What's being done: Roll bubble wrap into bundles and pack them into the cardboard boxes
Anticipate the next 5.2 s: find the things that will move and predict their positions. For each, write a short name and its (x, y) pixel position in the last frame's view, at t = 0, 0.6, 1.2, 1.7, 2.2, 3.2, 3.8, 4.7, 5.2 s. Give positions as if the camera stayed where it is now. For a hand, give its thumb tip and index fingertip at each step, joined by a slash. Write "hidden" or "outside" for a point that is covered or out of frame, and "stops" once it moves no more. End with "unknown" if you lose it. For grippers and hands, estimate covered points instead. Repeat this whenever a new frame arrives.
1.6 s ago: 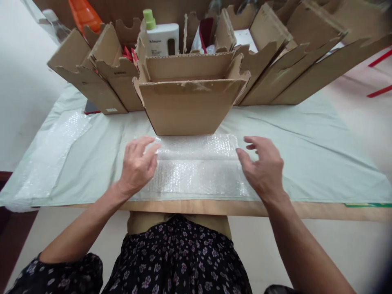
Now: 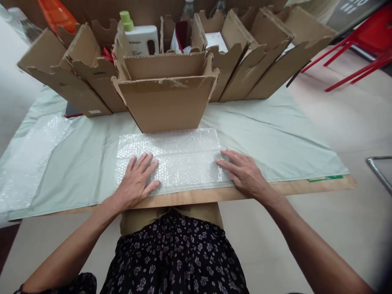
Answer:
long bubble wrap sheet: (170, 159) (184, 159) (182, 161) (182, 160) (186, 164) (154, 164) (163, 162) (157, 167) (166, 170)
left hand: (157, 181)/(157, 162) (126, 173)/(128, 172) (135, 163)/(133, 156) (133, 164)/(127, 168) (133, 165)/(130, 159) (143, 161)/(142, 150) (142, 161)/(138, 146) (144, 165)/(131, 144) (147, 169)/(145, 158)
right hand: (230, 167)/(217, 163) (237, 162)/(231, 166) (230, 161)/(231, 162) (223, 157)/(232, 162) (228, 158)/(230, 151) (180, 156)/(179, 154) (183, 159)/(187, 143) (179, 159)/(183, 162) (191, 158)/(194, 151)

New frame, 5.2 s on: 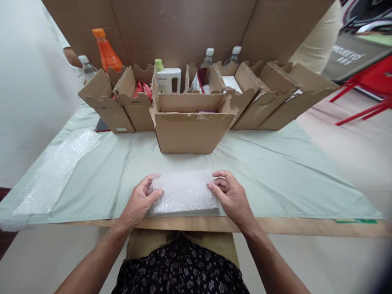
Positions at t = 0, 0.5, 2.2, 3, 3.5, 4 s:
long bubble wrap sheet: (184, 192) (183, 179) (172, 88) stops
cardboard box with purple item: (191, 126) (191, 126) (191, 126) (181, 144) (211, 142) (163, 135)
left hand: (164, 189)/(161, 176) (159, 184)/(165, 183) (150, 92)/(148, 94) (159, 161)/(149, 149) (179, 166)/(167, 149) (170, 183)/(146, 160)
right hand: (208, 183)/(211, 176) (211, 180)/(206, 180) (222, 103)/(231, 109) (204, 152)/(207, 140) (230, 156)/(234, 146) (188, 126)/(190, 105)

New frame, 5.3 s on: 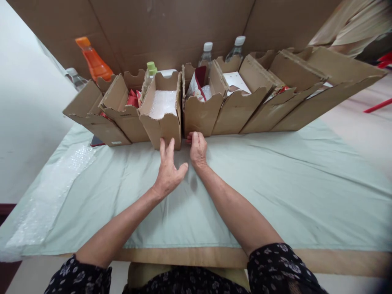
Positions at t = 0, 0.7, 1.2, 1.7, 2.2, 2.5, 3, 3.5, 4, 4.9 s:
cardboard box with purple item: (164, 114) (164, 85) stops
cardboard box with red snack bags: (127, 110) (127, 110) (123, 108) (118, 154) (190, 162) (185, 144) stops
shorter bubble wrap sheet: (64, 170) (64, 170) (64, 170) (64, 170) (64, 170) (64, 170) (64, 170) (60, 169) (158, 199) (202, 221)
left hand: (184, 163)/(174, 138) (181, 176)/(180, 161) (157, 170)/(159, 164) (123, 163)/(118, 154) (153, 179)/(154, 176) (154, 172)/(152, 161) (130, 168)/(125, 154) (75, 170)/(77, 169) (173, 230)/(177, 232) (191, 201)/(184, 202)
right hand: (195, 129)/(188, 135) (192, 132)/(187, 137) (139, 118)/(132, 107) (177, 161)/(169, 162) (222, 194)/(223, 185) (212, 169)/(213, 167) (213, 169)/(214, 169) (213, 171)/(212, 171) (208, 179)/(208, 179) (231, 238)/(221, 229)

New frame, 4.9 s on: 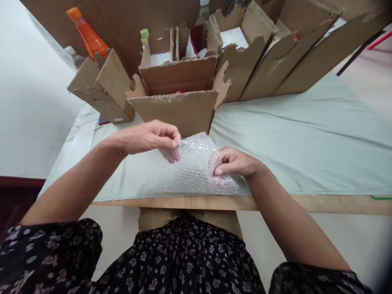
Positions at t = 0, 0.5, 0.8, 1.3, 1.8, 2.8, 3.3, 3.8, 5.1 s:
left hand: (181, 147)/(176, 149) (157, 159)/(148, 145) (161, 167)/(152, 152) (163, 173)/(162, 161) (160, 180)/(160, 170) (172, 173)/(175, 165) (157, 181)/(164, 162) (167, 166)/(169, 158) (171, 168)/(175, 163)
right hand: (215, 175)/(211, 174) (207, 157)/(209, 156) (210, 152)/(208, 148) (226, 155)/(228, 158) (221, 155)/(224, 151) (234, 186)/(220, 181) (229, 169)/(223, 172) (228, 166)/(233, 150) (225, 154)/(225, 146)

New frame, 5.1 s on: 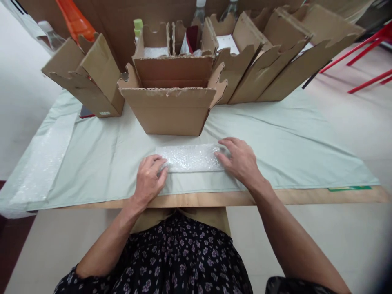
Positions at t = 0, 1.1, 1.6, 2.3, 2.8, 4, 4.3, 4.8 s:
shorter bubble wrap sheet: (190, 158) (180, 168) (180, 176) (172, 159) (171, 158) (166, 167) (167, 170) (169, 170)
left hand: (163, 166)/(167, 161) (154, 159)/(149, 145) (173, 181)/(184, 179) (175, 190)/(169, 159) (170, 178)/(174, 165) (165, 186)/(168, 175) (164, 185)/(166, 185) (163, 168)/(163, 164)
right hand: (215, 153)/(215, 145) (203, 173)/(206, 154) (198, 187)/(192, 184) (195, 167)/(186, 160) (182, 176)/(187, 152) (180, 181)/(176, 183) (176, 184)/(175, 182) (178, 171)/(174, 165)

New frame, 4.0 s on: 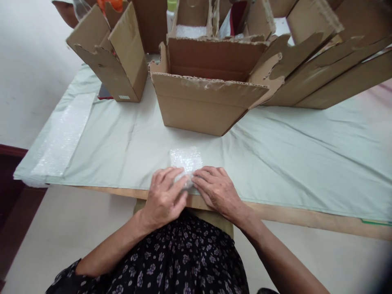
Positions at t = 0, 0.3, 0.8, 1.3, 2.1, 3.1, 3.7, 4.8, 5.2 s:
cardboard box with red snack bags: (207, 90) (207, 90) (207, 90) (207, 90) (207, 90) (210, 87) (209, 85) (165, 109) (208, 116)
shorter bubble wrap sheet: (186, 166) (185, 169) (187, 168) (184, 166) (199, 171) (307, 33) hidden (203, 102) (203, 102)
left hand: (181, 185)/(186, 175) (180, 184)/(182, 184) (179, 165)/(180, 161) (176, 169)/(171, 154) (194, 180)/(194, 160) (194, 100)/(206, 99) (194, 96)/(208, 92) (145, 130)/(141, 123) (174, 142)/(169, 132)
right hand: (197, 182)/(191, 183) (192, 185)/(191, 182) (196, 171)/(192, 164) (192, 168)/(188, 166) (207, 159)/(207, 165) (327, 16)/(331, 13) (225, 90)/(230, 95) (194, 131)/(199, 119) (225, 145)/(229, 146)

